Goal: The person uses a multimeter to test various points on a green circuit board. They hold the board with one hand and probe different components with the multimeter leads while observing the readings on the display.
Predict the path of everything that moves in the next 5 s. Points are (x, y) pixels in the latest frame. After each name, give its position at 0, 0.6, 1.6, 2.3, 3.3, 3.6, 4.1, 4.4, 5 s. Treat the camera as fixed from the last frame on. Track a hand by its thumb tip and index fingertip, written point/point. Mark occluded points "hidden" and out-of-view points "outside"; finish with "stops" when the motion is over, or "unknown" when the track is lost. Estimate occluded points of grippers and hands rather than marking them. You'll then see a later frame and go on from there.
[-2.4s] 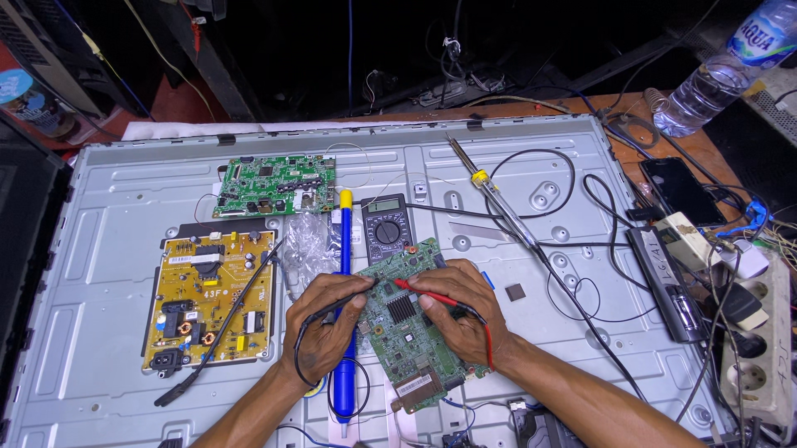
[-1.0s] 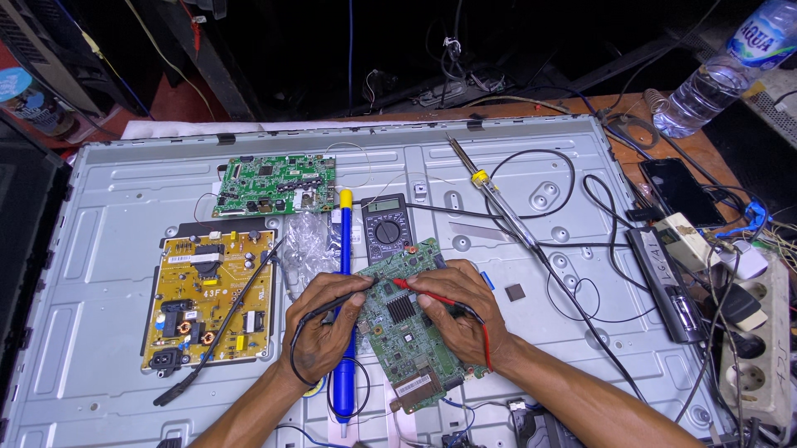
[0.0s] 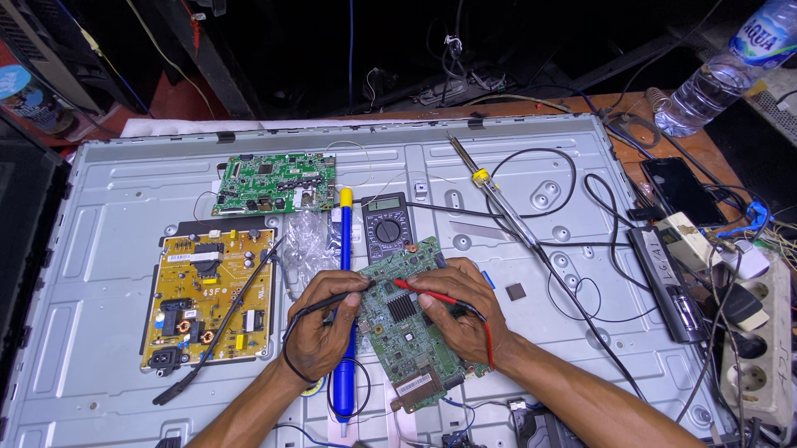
right hand: (421, 297)/(411, 286) (417, 301)/(407, 291) (423, 308)/(415, 298) stops

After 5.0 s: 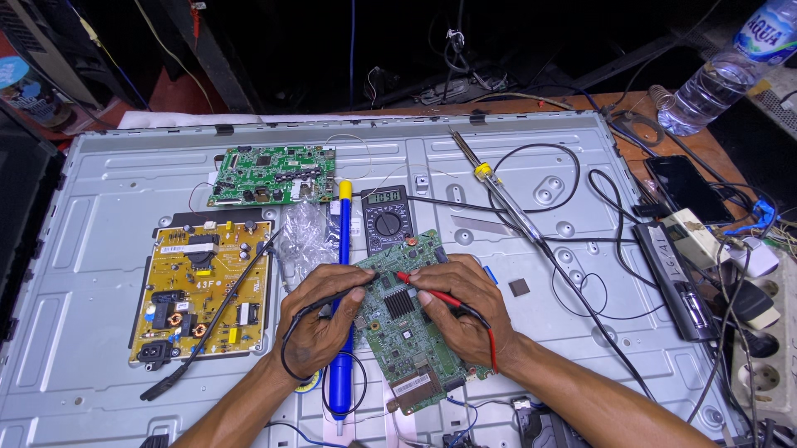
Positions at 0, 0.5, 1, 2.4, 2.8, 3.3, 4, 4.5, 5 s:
red multimeter probe: (433, 292) (434, 293) (434, 293) (432, 286) (442, 272) (432, 288) (419, 296) stops
black multimeter probe: (331, 297) (331, 297) (331, 297) (314, 288) (315, 288) (322, 294) (320, 304) (326, 308) (326, 306)
left hand: (360, 290)/(368, 278) (360, 291)/(368, 279) (360, 290)/(368, 278) (331, 278)/(348, 270) (333, 280)/(349, 270) (342, 285)/(356, 283) (340, 299)/(350, 289) (347, 302)/(357, 289) (349, 300)/(361, 286)
right hand: (421, 294)/(413, 285) (421, 295)/(413, 286) (421, 294)/(413, 285) (422, 288)/(412, 277) (433, 276)/(425, 263) (419, 291)/(411, 280) (406, 305)/(402, 288) stops

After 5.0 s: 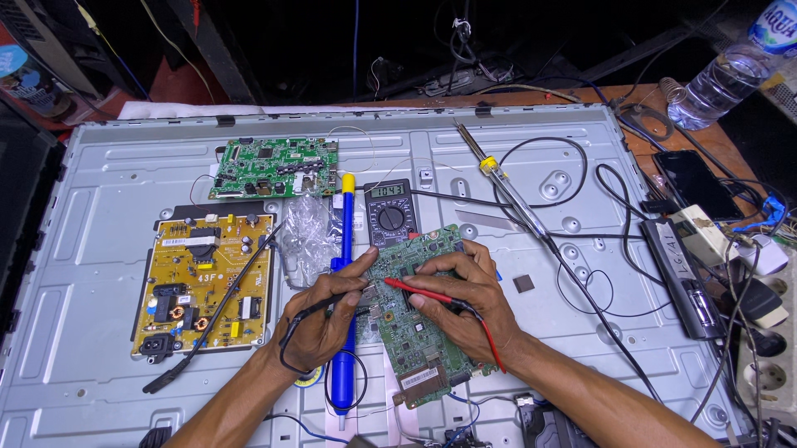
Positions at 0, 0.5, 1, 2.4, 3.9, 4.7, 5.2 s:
green circuit board with black heatsink: (423, 312) (423, 312) (423, 312) (423, 312) (423, 312) (423, 309) (382, 258)
red multimeter probe: (425, 294) (423, 295) (422, 296) (434, 298) (433, 299) (483, 248) (461, 256)
black multimeter probe: (329, 302) (329, 302) (329, 302) (341, 330) (344, 328) (321, 286) (262, 260)
left hand: (352, 296)/(363, 282) (353, 297)/(362, 284) (354, 296)/(361, 282) (370, 313)/(376, 306) (376, 313)/(378, 304) (351, 280)/(371, 287) (276, 247)/(300, 246)
right hand: (411, 300)/(406, 279) (411, 304)/(405, 282) (410, 304)/(405, 281) (421, 300)/(414, 292) (418, 303)/(413, 292) (482, 249)/(467, 225) (440, 261)/(433, 235)

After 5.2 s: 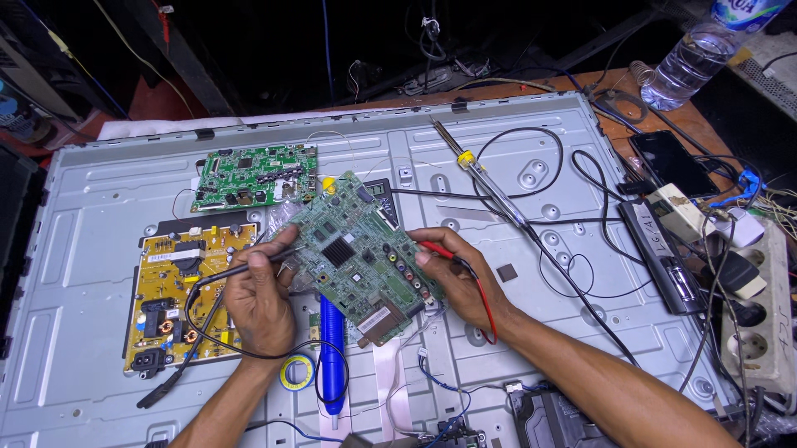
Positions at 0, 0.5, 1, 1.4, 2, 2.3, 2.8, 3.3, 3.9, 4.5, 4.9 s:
green circuit board with black heatsink: (362, 258) (363, 257) (372, 257) (372, 268) (351, 286) (365, 294) (364, 305) (364, 313) stops
red multimeter probe: (440, 250) (442, 244) (451, 240) (452, 247) (436, 283) (460, 241) (438, 244) (441, 275) (437, 289) stops
black multimeter probe: (243, 268) (246, 270) (255, 275) (259, 292) (328, 317) (337, 322) (342, 314) (344, 306) (349, 314) stops
left hand: (255, 254)/(281, 251) (252, 257)/(280, 254) (268, 263)/(295, 261) (273, 279)/(285, 245) (352, 300)/(362, 277) (358, 314)/(360, 296) (359, 305)/(368, 286) (358, 301)/(371, 287) (364, 301)/(376, 292) stops
right hand: (419, 256)/(412, 231) (425, 248)/(416, 220) (434, 243)/(426, 217) (437, 249)/(427, 231) (425, 292)/(417, 258) (452, 241)/(436, 223) (427, 246)/(411, 230) (433, 277)/(409, 272) (419, 292)/(402, 285) stops

